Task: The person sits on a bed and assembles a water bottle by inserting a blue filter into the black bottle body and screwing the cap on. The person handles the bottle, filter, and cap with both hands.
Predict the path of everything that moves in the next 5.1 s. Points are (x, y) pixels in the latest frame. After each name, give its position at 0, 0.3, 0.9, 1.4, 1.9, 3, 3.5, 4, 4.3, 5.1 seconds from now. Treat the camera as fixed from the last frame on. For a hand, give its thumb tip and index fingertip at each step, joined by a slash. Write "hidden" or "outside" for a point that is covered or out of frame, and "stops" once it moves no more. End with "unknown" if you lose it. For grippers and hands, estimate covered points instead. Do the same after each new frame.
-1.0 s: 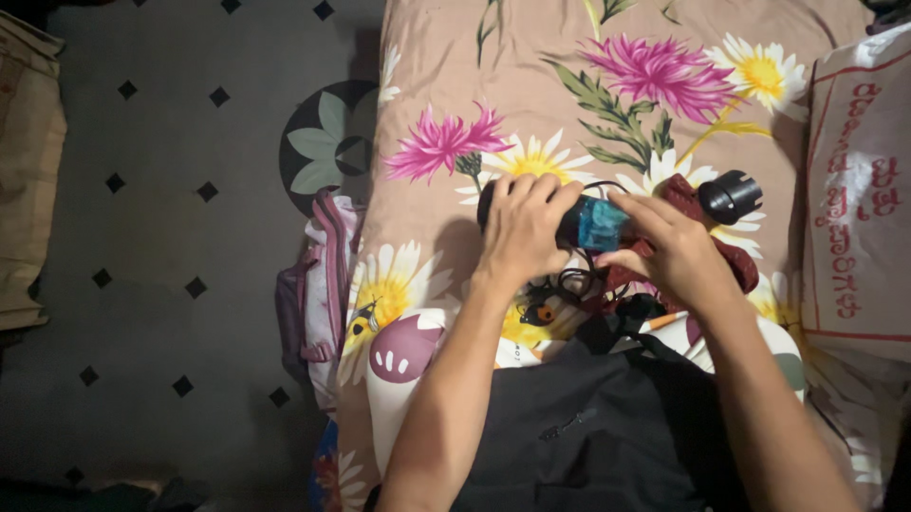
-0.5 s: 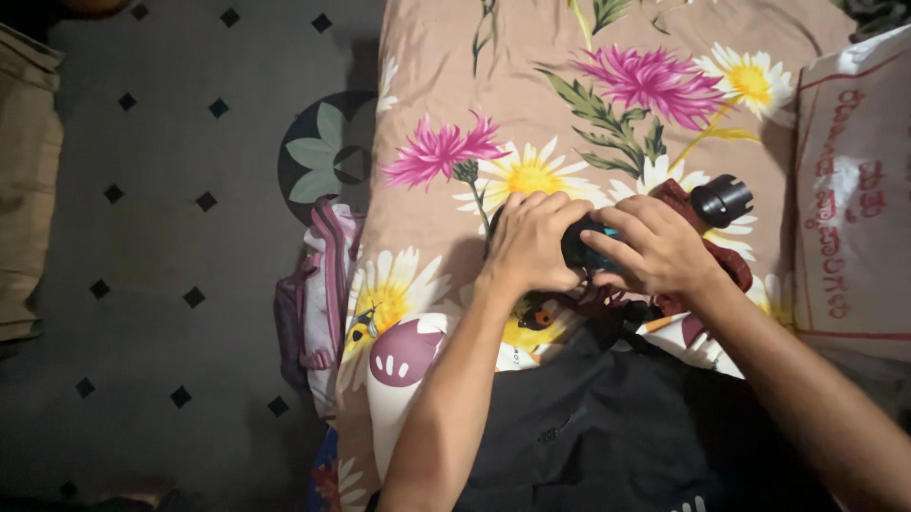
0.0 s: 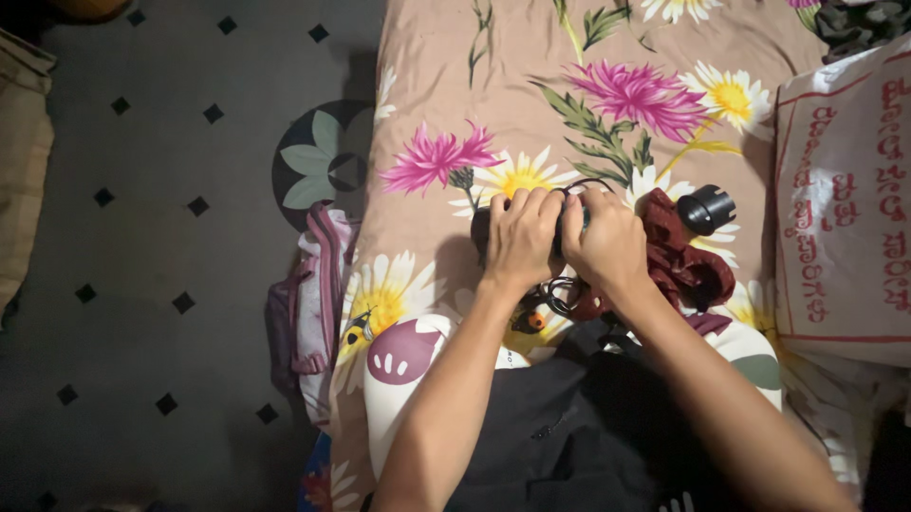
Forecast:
translucent blue nozzle: (582, 228) (590, 231) (601, 238) (589, 241) (595, 242) (589, 245) (595, 246) (590, 246) (595, 237) (479, 184)
maroon cloth: (673, 259) (673, 259) (673, 259) (673, 259) (673, 259) (673, 259) (673, 259) (673, 259) (673, 259) (632, 248)
left hand: (562, 236)/(562, 200) (562, 248)/(570, 203) (557, 246)/(582, 204) (552, 246)/(575, 208) (556, 248)/(579, 210) (559, 253)/(579, 206) (557, 252)/(582, 216) (553, 251)/(577, 218) (571, 250)/(582, 208) (494, 197)/(504, 204)
right hand: (572, 199)/(580, 203) (587, 256)/(599, 202) (608, 256)/(627, 198) (585, 278)/(608, 215) (593, 277)/(615, 215) (606, 267)/(593, 214) (599, 266)/(621, 208) (589, 259)/(598, 227) (609, 236)/(596, 229) (651, 251)/(660, 248)

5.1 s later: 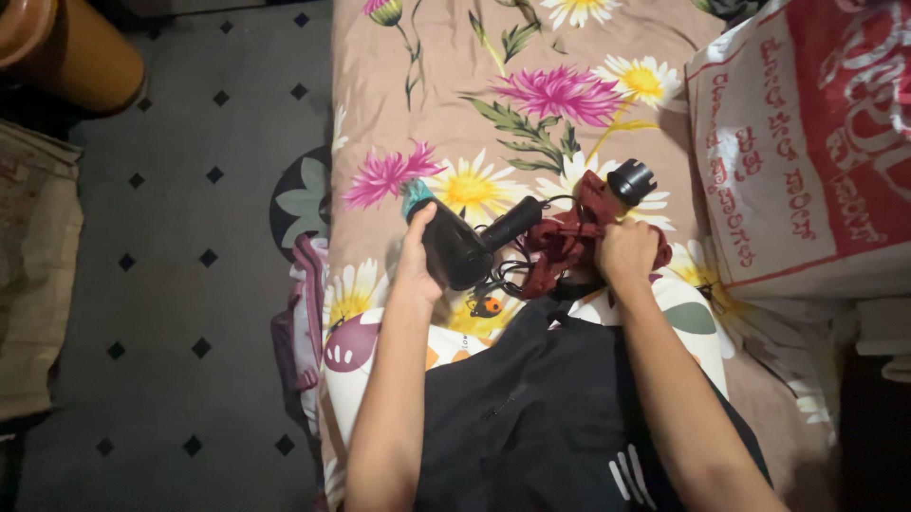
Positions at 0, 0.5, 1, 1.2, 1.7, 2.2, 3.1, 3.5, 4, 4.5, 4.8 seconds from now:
black hair dryer: (457, 249) (462, 245) (472, 251) (473, 247) (474, 245) (479, 245) (448, 226) (461, 228) (458, 229) (470, 234) (466, 237)
translucent blue nozzle: (417, 198) (414, 200) (450, 204) (452, 201) (457, 197) (463, 193) (393, 193) (412, 187) (423, 191) (449, 186) (451, 189)
maroon cloth: (584, 239) (557, 248) (541, 257) (547, 252) (543, 249) (548, 250) (590, 235) (571, 235) (515, 234) (526, 242) (518, 237)
left hand: (429, 206)/(444, 212) (414, 208)/(448, 210) (448, 215)/(476, 213) (453, 212)/(478, 209) (457, 205)/(478, 209) (460, 200)/(482, 208) (391, 199)/(422, 196) (411, 194)/(439, 194) (425, 198)/(460, 201) (442, 196)/(469, 193) (418, 209)/(456, 187)
right hand: (602, 239)/(611, 235) (575, 220)/(554, 234) (461, 245)/(472, 198) (464, 234)/(475, 193) (461, 252)/(472, 198) (470, 225)/(481, 173) (564, 250)/(571, 203) (577, 201)/(582, 193) (460, 262)/(458, 212) (473, 243)/(481, 193) (458, 234)/(458, 186)

